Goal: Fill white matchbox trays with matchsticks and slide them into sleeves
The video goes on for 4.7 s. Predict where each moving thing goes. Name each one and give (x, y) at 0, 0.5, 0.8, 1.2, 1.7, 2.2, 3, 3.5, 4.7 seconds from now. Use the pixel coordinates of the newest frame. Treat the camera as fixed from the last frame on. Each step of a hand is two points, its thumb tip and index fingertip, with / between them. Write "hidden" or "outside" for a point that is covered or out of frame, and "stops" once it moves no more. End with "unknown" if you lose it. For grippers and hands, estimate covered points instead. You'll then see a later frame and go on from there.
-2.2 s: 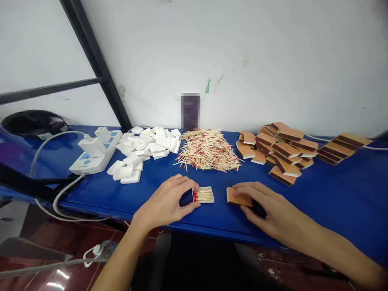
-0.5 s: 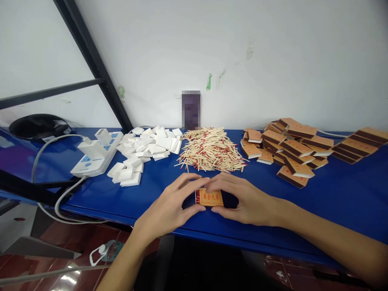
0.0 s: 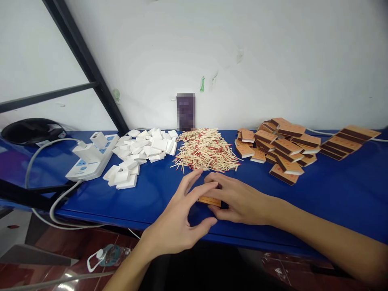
white tray filled with matches: (208, 193) (223, 188) hidden hidden hidden hidden hidden hidden hidden
orange matchbox sleeve: (210, 200) (235, 191) (383, 118) (354, 133) (361, 131) stops
white matchbox tray: (121, 177) (121, 177) (121, 177) (121, 177) (121, 177) (121, 177) (123, 177) (192, 198) (193, 199)
orange matchbox sleeve: (283, 175) (283, 175) (283, 175) (283, 175) (283, 175) (283, 175) (284, 174) (268, 180) (269, 182)
left hand: (211, 218)/(217, 184) (162, 173)/(163, 163) (141, 167)/(141, 160) (144, 169)/(145, 162) (142, 167)/(144, 161) (127, 177)/(123, 172) (133, 182)/(134, 180) (192, 206)/(196, 201) (183, 182)/(187, 188)
right hand: (213, 207)/(204, 202) (239, 202)/(223, 199) (368, 127)/(384, 103) (341, 141)/(341, 136) (360, 148)/(354, 155) (302, 189)/(282, 173) (299, 187)/(288, 175) (278, 190)/(263, 182) (222, 163)/(217, 165)

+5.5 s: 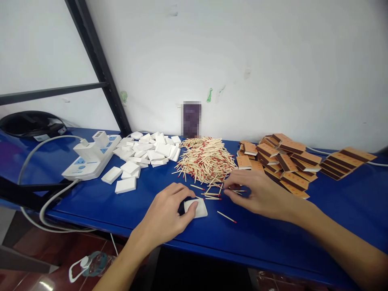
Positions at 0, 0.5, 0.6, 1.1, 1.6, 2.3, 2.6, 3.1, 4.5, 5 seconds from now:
white matchbox tray: (196, 209) (197, 210) (199, 212) (197, 212) (197, 212) (197, 212) (197, 212) (197, 212) (198, 221) (200, 221)
small bunch of matchsticks: (212, 195) (211, 197) (212, 196) (205, 195) (199, 190) (196, 192) (197, 192) (196, 189) (198, 197) (198, 198)
left hand: (196, 201)/(197, 200) (200, 213)/(200, 208) (200, 211)/(202, 205) (191, 196)/(193, 193) (194, 201)/(200, 194) (193, 202)/(199, 191) (196, 206)/(202, 191) (195, 203)/(201, 195) (209, 234)/(202, 213) (191, 209)/(199, 201)
right hand: (226, 191)/(226, 195) (217, 202)/(216, 206) (217, 200)/(213, 199) (211, 196)/(209, 199) (200, 190)/(200, 193) (206, 194)/(200, 196) (212, 199)/(205, 200) (213, 202)/(205, 206) (229, 209)/(219, 208) (235, 208)/(230, 207)

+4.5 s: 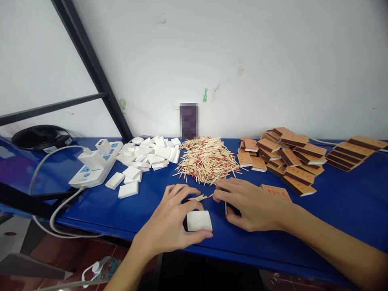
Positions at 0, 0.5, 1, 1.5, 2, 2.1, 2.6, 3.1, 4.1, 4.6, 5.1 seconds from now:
left hand: (211, 235)/(204, 214) (192, 210)/(200, 202) (194, 208)/(201, 194) (195, 209)/(201, 195) (195, 209)/(203, 199) (194, 208)/(203, 199) (193, 211)/(205, 201) (195, 209)/(203, 199) (191, 202)/(198, 193) (193, 205)/(201, 195) (196, 206)/(205, 198)
right hand: (231, 209)/(221, 208) (237, 207)/(232, 206) (220, 199)/(212, 200) (215, 197)/(213, 199) (216, 197)/(215, 200) (216, 197)/(215, 201) stops

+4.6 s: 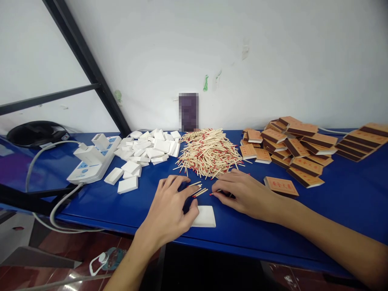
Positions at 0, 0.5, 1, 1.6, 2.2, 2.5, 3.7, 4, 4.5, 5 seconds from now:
left hand: (193, 200)/(202, 189) (197, 201)/(207, 192) (197, 202)/(203, 188) (199, 204)/(204, 193) (196, 198)/(202, 190) (195, 195)/(200, 189) (186, 198)/(195, 198) (185, 199)/(196, 196) (181, 189)/(189, 187) (191, 196)/(191, 199)
right hand: (215, 192)/(215, 196) (215, 193)/(215, 196) (206, 192)/(206, 195) (234, 196)/(235, 202) (237, 187)/(246, 194) (231, 185)/(240, 192) (203, 192)/(193, 193) (199, 194)/(198, 195) (199, 193)/(192, 191) (203, 197)/(199, 200)

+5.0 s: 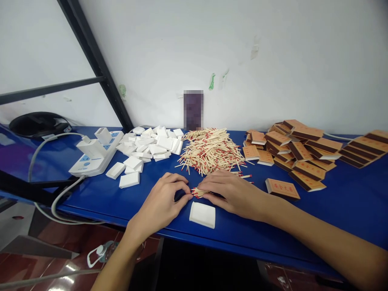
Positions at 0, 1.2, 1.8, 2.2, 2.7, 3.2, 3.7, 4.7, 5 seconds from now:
white matchbox tray: (202, 214) (203, 214) (204, 211) (204, 213) (205, 209) (203, 208) (203, 208) (205, 207) (205, 205)
small bunch of matchsticks: (198, 192) (205, 193) (205, 190) (206, 191) (210, 189) (206, 202) (204, 207) stops
left hand: (192, 194)/(192, 197) (196, 223)/(198, 195) (201, 225)/(198, 205) (201, 225)/(197, 204) (202, 225)/(193, 205) (204, 225)/(192, 205) (203, 221)/(194, 203) (205, 224)/(195, 203) (205, 218)/(193, 201)
right hand: (205, 195)/(200, 197) (215, 195)/(212, 198) (217, 194)/(209, 195) (217, 193)/(211, 195) (216, 195)/(210, 196) (213, 205)/(208, 208) (207, 208)/(208, 216) (212, 194)/(213, 200) (218, 193)/(217, 192)

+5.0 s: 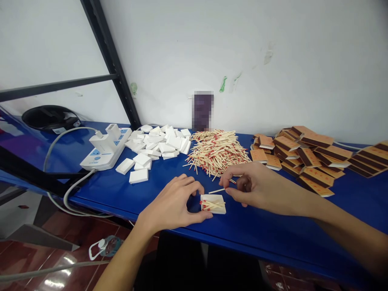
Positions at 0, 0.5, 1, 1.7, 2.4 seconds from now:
single red-tipped matchstick: (217, 191) (224, 192) (213, 204) (212, 200) (210, 201)
left hand: (214, 217)/(202, 199) (210, 215)/(197, 201) (210, 217)/(205, 205) (209, 210)/(208, 207) (204, 202)/(205, 203)
right hand: (228, 193)/(227, 192) (232, 190)/(232, 193) (220, 197)/(220, 200) (218, 198)/(213, 201) (216, 202)/(213, 207)

